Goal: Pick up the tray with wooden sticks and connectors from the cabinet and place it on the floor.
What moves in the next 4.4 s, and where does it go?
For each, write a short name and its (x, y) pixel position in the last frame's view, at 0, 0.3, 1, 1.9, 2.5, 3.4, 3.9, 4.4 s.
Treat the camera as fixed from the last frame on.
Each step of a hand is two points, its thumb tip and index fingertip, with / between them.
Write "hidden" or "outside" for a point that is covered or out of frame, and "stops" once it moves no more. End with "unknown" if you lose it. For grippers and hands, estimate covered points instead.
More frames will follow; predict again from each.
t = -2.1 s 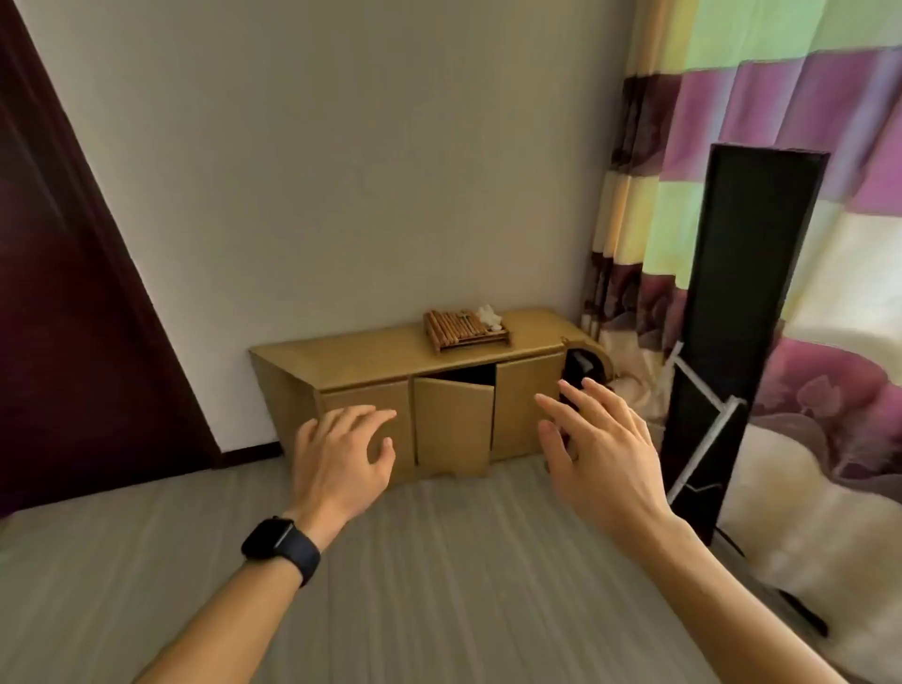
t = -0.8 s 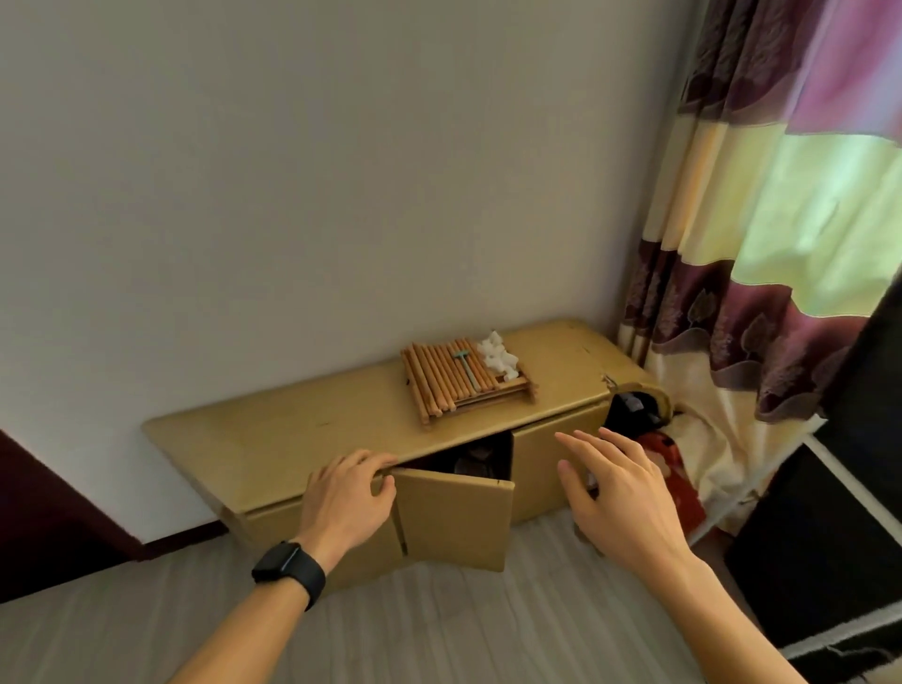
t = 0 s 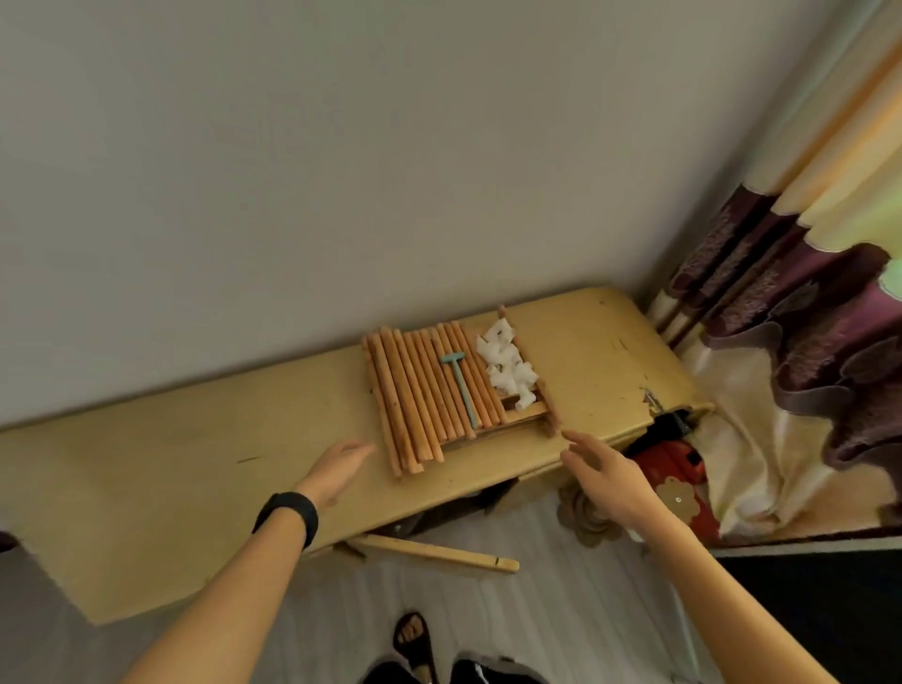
slatted wooden tray: (458, 392) (458, 392) (460, 396) (558, 524) outside hidden hidden hidden
small teal mallet: (462, 386) (462, 386) (458, 395) (561, 534) outside hidden hidden hidden
white plastic connector: (526, 399) (526, 399) (522, 406) (632, 639) outside hidden hidden hidden
handful of white plastic connectors: (500, 355) (500, 355) (500, 357) (658, 541) outside hidden hidden hidden
bundle of wooden sticks: (396, 401) (396, 401) (397, 403) (476, 471) outside hidden hidden hidden
bundle of wooden sticks: (476, 374) (476, 374) (474, 376) (592, 528) outside hidden hidden hidden
left hand: (371, 443)/(363, 444) (371, 403)/(361, 419) (380, 387)/(394, 402) (477, 417)/(477, 435) outside unknown
right hand: (562, 450)/(558, 433) (558, 361)/(558, 374) (524, 351)/(520, 372) (701, 573)/(672, 584) outside unknown

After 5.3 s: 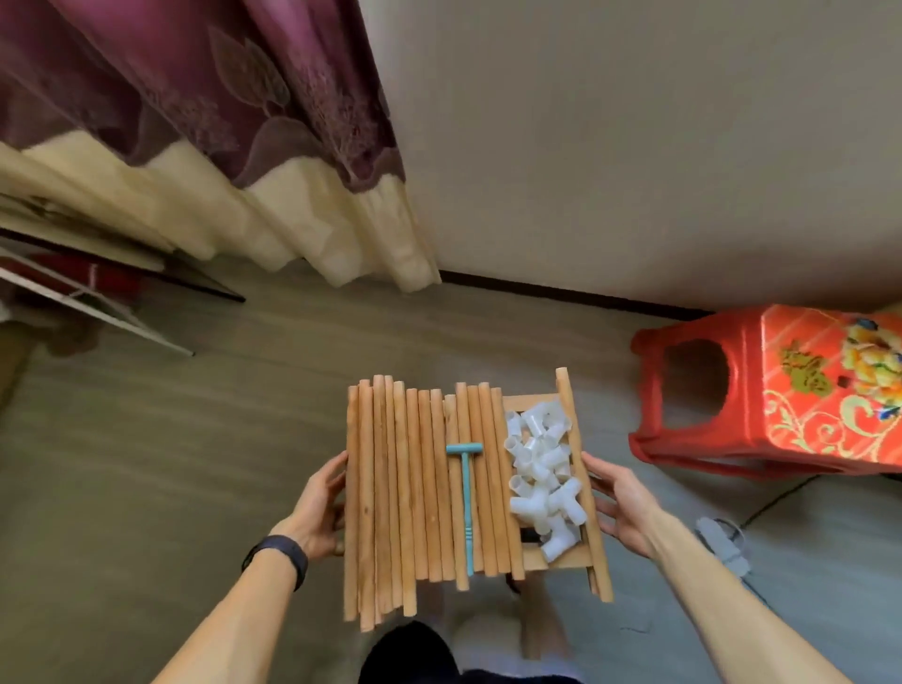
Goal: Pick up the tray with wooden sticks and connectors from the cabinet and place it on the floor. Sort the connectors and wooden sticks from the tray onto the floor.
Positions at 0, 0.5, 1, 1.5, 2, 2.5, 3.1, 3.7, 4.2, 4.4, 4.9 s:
slatted wooden tray: (475, 491) (474, 474) (454, 443) (454, 428) (450, 436) (453, 419) (454, 405) stops
small teal mallet: (467, 503) (475, 487) (455, 451) (454, 433) (451, 440) (451, 425) (452, 412) (451, 406) (526, 450) (570, 490) (582, 505)
white plastic connector: (560, 539) (535, 506) (500, 465) (500, 440) (496, 444) (493, 427) (495, 413) stops
handful of white plastic connectors: (540, 456) (518, 454) (490, 427) (488, 405) (486, 412) (483, 396) (483, 382) stops
bundle of wooden sticks: (371, 499) (414, 479) (409, 450) (411, 439) (409, 449) (412, 433) (413, 416) stops
bundle of wooden sticks: (492, 479) (487, 466) (465, 438) (464, 421) (461, 430) (461, 414) (462, 401) stops
left hand: (350, 451)/(375, 478) (395, 461)/(410, 474) (396, 434)/(404, 442) (400, 420)/(410, 427) (401, 455)/(410, 455) (403, 437)/(413, 438) (427, 435)/(402, 421) (435, 445)/(427, 423) (436, 443)/(433, 420) (476, 435)/(474, 417) (482, 440)/(480, 417)
right hand: (577, 458)/(564, 471) (542, 452)/(537, 459) (505, 426)/(500, 431) (501, 408)/(496, 416) (511, 439)/(504, 437) (512, 419)/(499, 428) (501, 418)/(509, 415) (454, 417)/(463, 414) (526, 471)/(529, 476) (570, 509)/(573, 515) (575, 520)/(585, 511)

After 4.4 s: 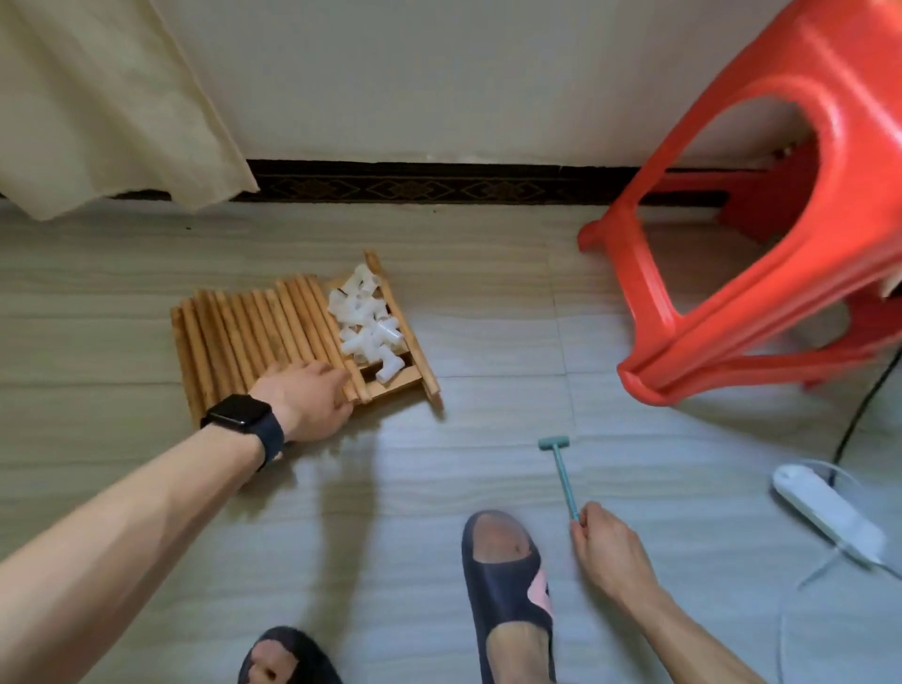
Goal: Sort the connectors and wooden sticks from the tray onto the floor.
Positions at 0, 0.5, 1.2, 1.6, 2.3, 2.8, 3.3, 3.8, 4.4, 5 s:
small teal mallet: (565, 482) (592, 508) hidden hidden hidden hidden (567, 486) stops
white plastic connector: hidden hidden hidden (362, 342) (377, 341) (515, 373) (536, 372) (536, 372) (536, 372) hidden
white plastic connector: (389, 365) (389, 365) hidden hidden (385, 371) (399, 389) (399, 389) (507, 391) (505, 364) hidden
left hand: (355, 395)/(350, 366) (379, 417)/(367, 373) (365, 399)/(334, 366) (365, 407)/(337, 370) (370, 407)/(340, 369) stops
right hand: (575, 519)/(586, 529) (589, 539)/(602, 517) (360, 357)/(358, 321) (380, 355)/(365, 331) (400, 350)/(375, 336) (521, 385)/(512, 368) (484, 415)/(489, 382) (491, 416)/(489, 385) (358, 340)/(368, 286) (359, 335)/(342, 302)

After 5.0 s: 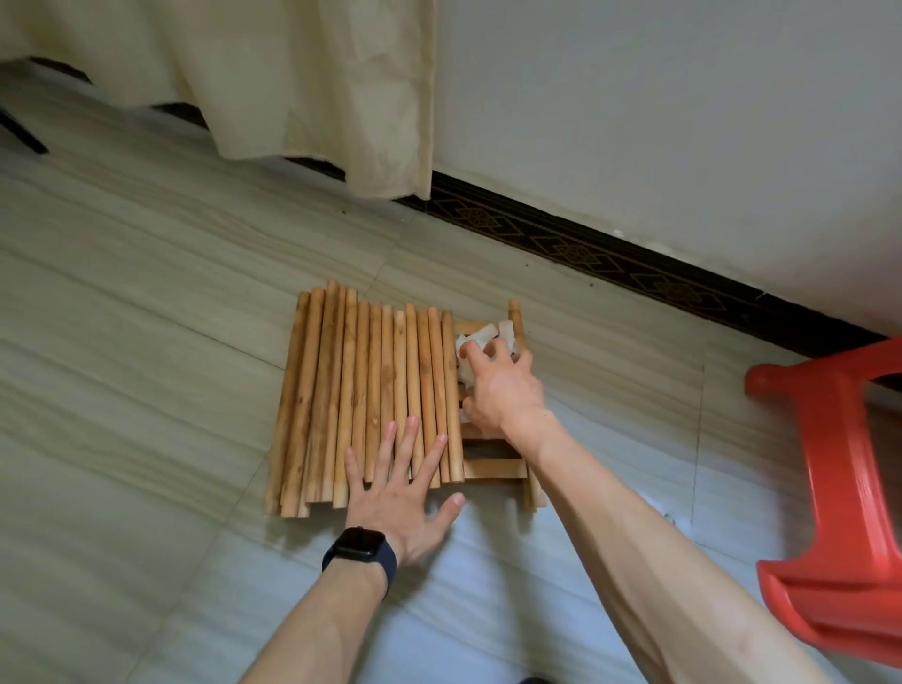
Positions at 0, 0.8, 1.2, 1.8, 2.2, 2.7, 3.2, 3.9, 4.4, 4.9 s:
handful of white plastic connectors: (485, 351) (609, 405) (659, 472) (666, 478) (655, 476) stops
small bunch of white connectors: (490, 413) (490, 413) (490, 413) (490, 413) (490, 413) (475, 395) (488, 386) (715, 509) (702, 507) (687, 506)
white plastic connector: hidden (494, 371) (494, 371) (494, 371) (494, 371) (494, 371) (487, 362) (506, 449) (506, 449) (505, 437)
right hand: (472, 396)/(466, 351) (584, 412)/(613, 398) (641, 488)/(658, 476) (658, 479)/(677, 470) (488, 405)/(515, 354) (468, 405)/(479, 382) (482, 392)/(488, 382) (708, 520)/(709, 499) (638, 502)/(669, 469) (501, 434)/(502, 410)

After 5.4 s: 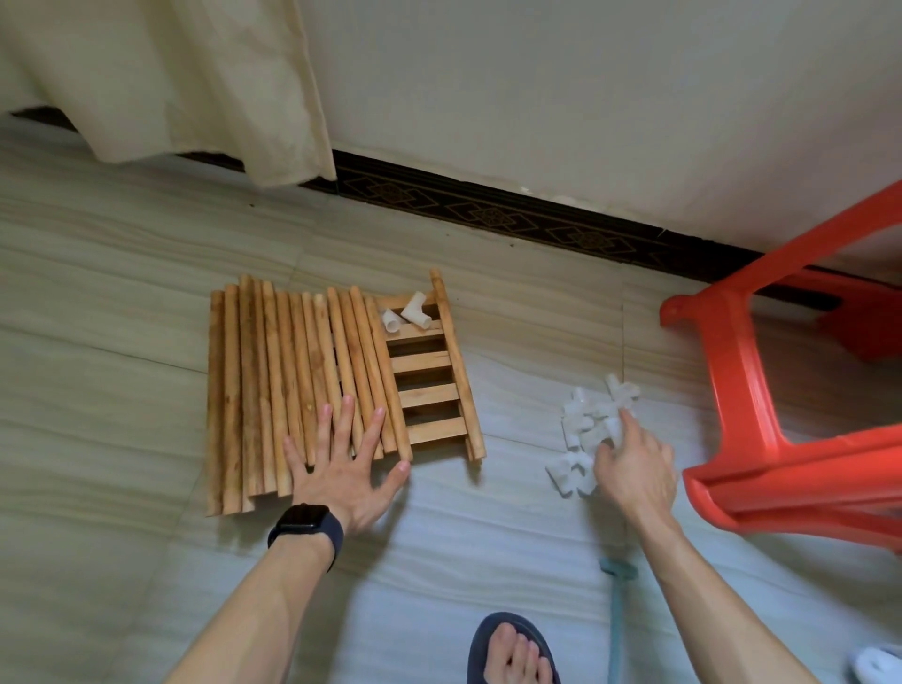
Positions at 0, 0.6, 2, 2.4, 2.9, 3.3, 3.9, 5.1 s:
pair of white plastic connectors: (406, 315) (406, 315) (399, 307) (440, 293) (571, 374) (559, 380) stops
left hand: (412, 458)/(378, 403) (409, 457)/(379, 404) (407, 459)/(379, 404) (406, 461)/(376, 404) (412, 461)/(379, 403) (404, 465)/(381, 400) (249, 419)/(210, 395) (249, 397)/(239, 382)
right hand: (608, 448)/(622, 414) (423, 339)/(433, 293) (389, 317)/(405, 314) (436, 310)/(442, 295) (573, 384)/(580, 379) (551, 392)/(565, 363) (356, 376)/(403, 360) (365, 385)/(378, 375)

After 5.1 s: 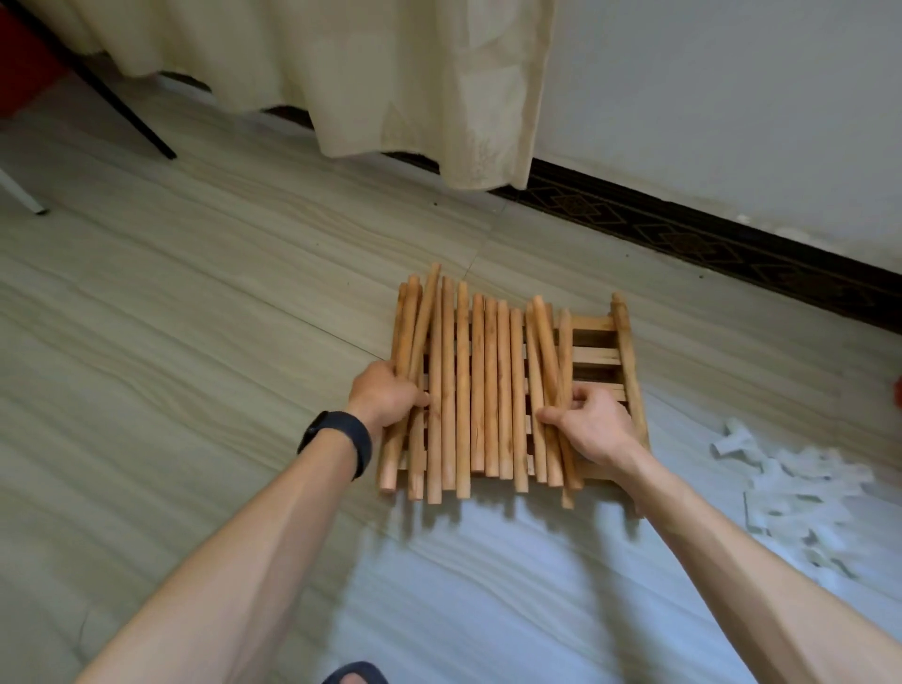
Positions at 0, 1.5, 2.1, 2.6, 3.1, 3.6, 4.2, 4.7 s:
bundle of wooden sticks: (410, 382) (240, 440) (233, 434) (238, 457) (238, 457) (238, 457) (238, 457) (240, 445)
bundle of wooden sticks: (552, 395) (316, 461) (295, 440) (299, 453) stops
bundle of wooden sticks: (451, 389) (451, 389) (451, 389) (447, 386) (449, 389) (198, 436) (204, 451) (199, 447)
bundle of wooden sticks: (506, 391) (506, 391) (506, 391) (499, 387) (534, 391) (403, 426) (331, 449) (320, 448)
left hand: (427, 394)/(417, 376) (261, 479)/(223, 448) (301, 460)/(265, 408) (464, 398)/(418, 358) (470, 404)/(436, 360) (223, 453)/(194, 415) (211, 467)/(181, 429) (277, 474)/(214, 429)
right hand: (537, 405)/(548, 397) (312, 501)/(317, 461) (319, 469)/(312, 427) (462, 402)/(514, 390) (519, 404)/(541, 386) (376, 452)/(395, 425) (309, 493)/(336, 454) (281, 519)/(324, 450)

